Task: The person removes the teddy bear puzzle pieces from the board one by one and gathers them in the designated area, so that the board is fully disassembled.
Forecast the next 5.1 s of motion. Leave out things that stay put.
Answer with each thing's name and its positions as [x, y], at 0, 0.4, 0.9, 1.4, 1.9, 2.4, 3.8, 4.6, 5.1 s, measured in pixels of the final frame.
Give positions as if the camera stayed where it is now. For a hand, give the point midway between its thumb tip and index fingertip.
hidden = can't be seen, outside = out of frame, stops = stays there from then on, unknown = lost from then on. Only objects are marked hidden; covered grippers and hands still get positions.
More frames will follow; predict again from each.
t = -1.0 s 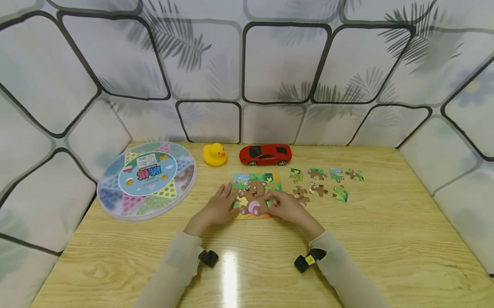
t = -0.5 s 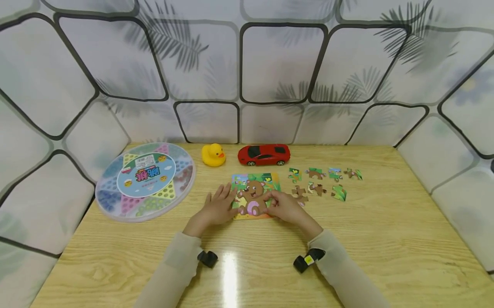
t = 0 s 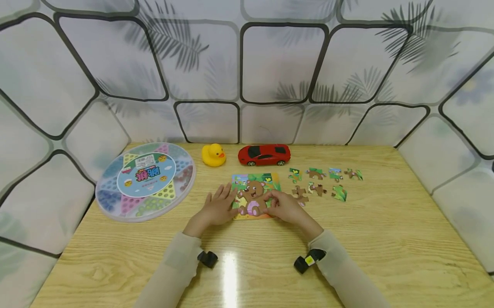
brown and pink puzzle piece: [258, 208] [257, 206] [260, 204] [270, 202] [313, 193] [350, 189] [362, 193] stops
right hand: [263, 206] [263, 205] [266, 202] [278, 196] [322, 186] [358, 184] [370, 189] stops

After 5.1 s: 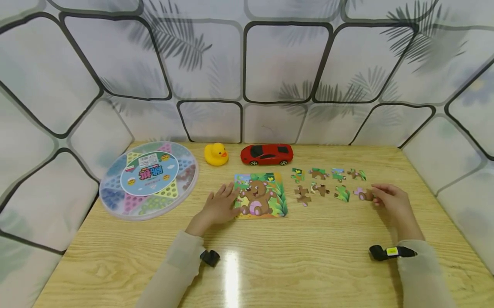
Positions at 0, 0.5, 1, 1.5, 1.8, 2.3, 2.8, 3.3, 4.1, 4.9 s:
yellow, green and brown puzzle piece: [243, 204] [243, 204] [243, 204] [243, 204] [243, 204] [244, 203] [243, 204] [244, 202] [251, 202] [320, 201]
right hand: [371, 187] [341, 184] [298, 188] [259, 198] [251, 202] [248, 207] [248, 207] [252, 203] [260, 197] [325, 199]

